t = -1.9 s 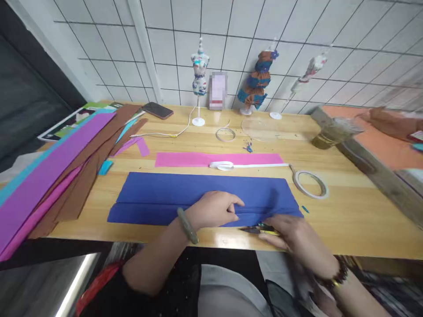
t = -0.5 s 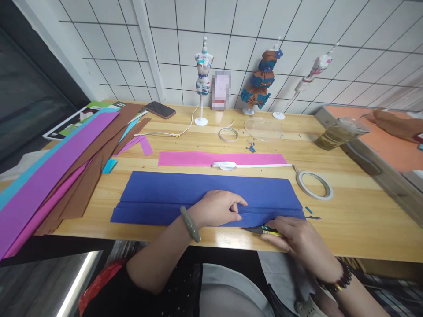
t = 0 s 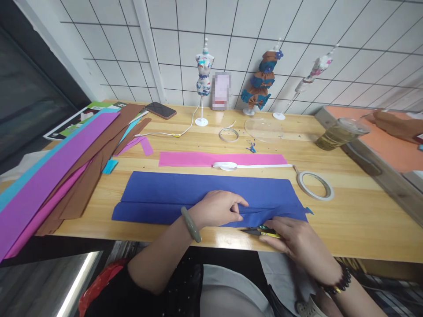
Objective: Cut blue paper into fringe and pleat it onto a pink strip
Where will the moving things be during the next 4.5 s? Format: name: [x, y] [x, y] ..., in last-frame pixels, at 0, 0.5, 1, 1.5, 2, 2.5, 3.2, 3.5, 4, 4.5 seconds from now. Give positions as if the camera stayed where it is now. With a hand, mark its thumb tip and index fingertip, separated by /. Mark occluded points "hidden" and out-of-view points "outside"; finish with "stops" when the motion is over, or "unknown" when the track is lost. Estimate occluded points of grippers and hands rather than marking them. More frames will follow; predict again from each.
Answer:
yellow-handled snips: [260, 232] [258, 231] [259, 231] [260, 231] [257, 230] [258, 231] [255, 230] [256, 231] [254, 231] [252, 229]
right hand: [263, 238]/[265, 234] [258, 236]/[263, 233] [261, 236]/[263, 231] [263, 237]/[263, 232] [257, 235]/[259, 230] [259, 236]/[262, 233] [256, 234]/[262, 233] [257, 236]/[261, 233] [255, 236]/[258, 231] [253, 235]/[260, 233]

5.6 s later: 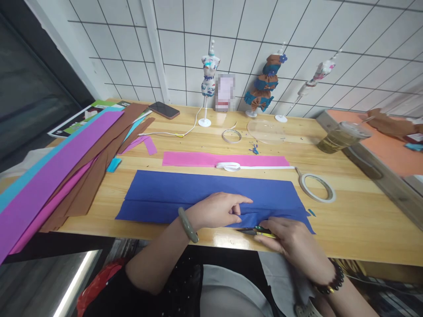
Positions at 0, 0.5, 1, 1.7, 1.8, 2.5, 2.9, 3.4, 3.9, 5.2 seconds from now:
yellow-handled snips: [256, 232] [256, 231] [257, 232] [257, 233] [257, 233] [255, 233] [251, 231] [250, 232] [249, 232] [245, 229]
left hand: [241, 220]/[254, 206] [242, 220]/[254, 204] [241, 221]/[254, 205] [241, 221]/[252, 206] [241, 221]/[253, 207] [241, 221]/[253, 208] [241, 221]/[253, 207] [241, 221]/[252, 208] [242, 221]/[252, 207] [228, 216]/[240, 205]
right hand: [257, 237]/[262, 234] [257, 236]/[262, 235] [259, 236]/[262, 235] [258, 237]/[260, 234] [258, 238]/[260, 234] [255, 237]/[260, 236] [251, 236]/[258, 237] [251, 238]/[257, 235] [250, 236]/[255, 235] [245, 234]/[252, 230]

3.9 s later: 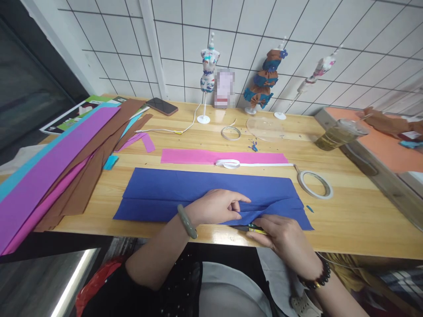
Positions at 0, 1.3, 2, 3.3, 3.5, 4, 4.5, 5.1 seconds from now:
yellow-handled snips: [249, 229] [245, 226] [245, 228] [240, 227] [242, 227] [237, 227] [239, 227] [234, 226]
left hand: [242, 218]/[252, 204] [228, 213]/[240, 203] [228, 214]/[240, 203] [230, 215]/[241, 203] [229, 215]/[240, 203] [229, 215]/[240, 203] [220, 212]/[231, 199] [218, 212]/[230, 202]
right hand: [250, 232]/[255, 232] [245, 231]/[251, 227] [246, 232]/[251, 229] [241, 232]/[247, 230] [243, 232]/[247, 227] [238, 232]/[247, 232] [239, 233]/[248, 234] [234, 231]/[244, 231]

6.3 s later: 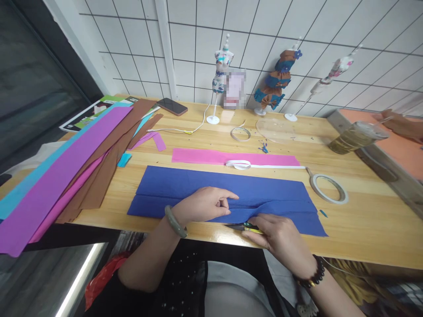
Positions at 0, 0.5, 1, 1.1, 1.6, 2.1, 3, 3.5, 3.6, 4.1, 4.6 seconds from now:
blue paper sheet: [225, 191] [225, 191] [225, 191] [225, 191] [235, 192] [243, 190] [242, 194] stops
yellow-handled snips: [245, 227] [239, 226] [240, 226] [241, 227] [254, 225] [265, 225] [256, 228] [255, 226] stops
left hand: [229, 212]/[240, 201] [229, 213]/[240, 201] [229, 213]/[240, 201] [228, 212]/[240, 201] [239, 212]/[249, 204] [250, 211]/[256, 204] [236, 214]/[243, 204] stops
right hand: [245, 232]/[250, 230] [241, 230]/[250, 232] [241, 230]/[249, 232] [241, 231]/[249, 231] [254, 230]/[257, 226] [268, 230]/[269, 225] [257, 232]/[265, 231] [256, 230]/[266, 231] [257, 230]/[265, 231] [253, 230]/[261, 231] [255, 230]/[261, 229]

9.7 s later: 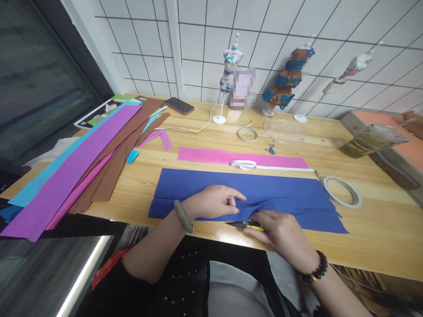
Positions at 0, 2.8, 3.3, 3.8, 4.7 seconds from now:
blue paper sheet: [245, 196] [263, 196] [262, 187] [276, 191] [275, 188]
yellow-handled snips: [246, 225] [323, 164] [331, 163] [335, 204] [307, 216]
left hand: [240, 213]/[247, 203] [218, 180]/[223, 177] [228, 183]/[234, 176] [269, 221]/[261, 205] [274, 205]/[272, 208]
right hand: [246, 230]/[256, 228] [331, 169]/[326, 168] [333, 167]/[329, 167] [328, 209]/[322, 203] [311, 223]/[313, 221]

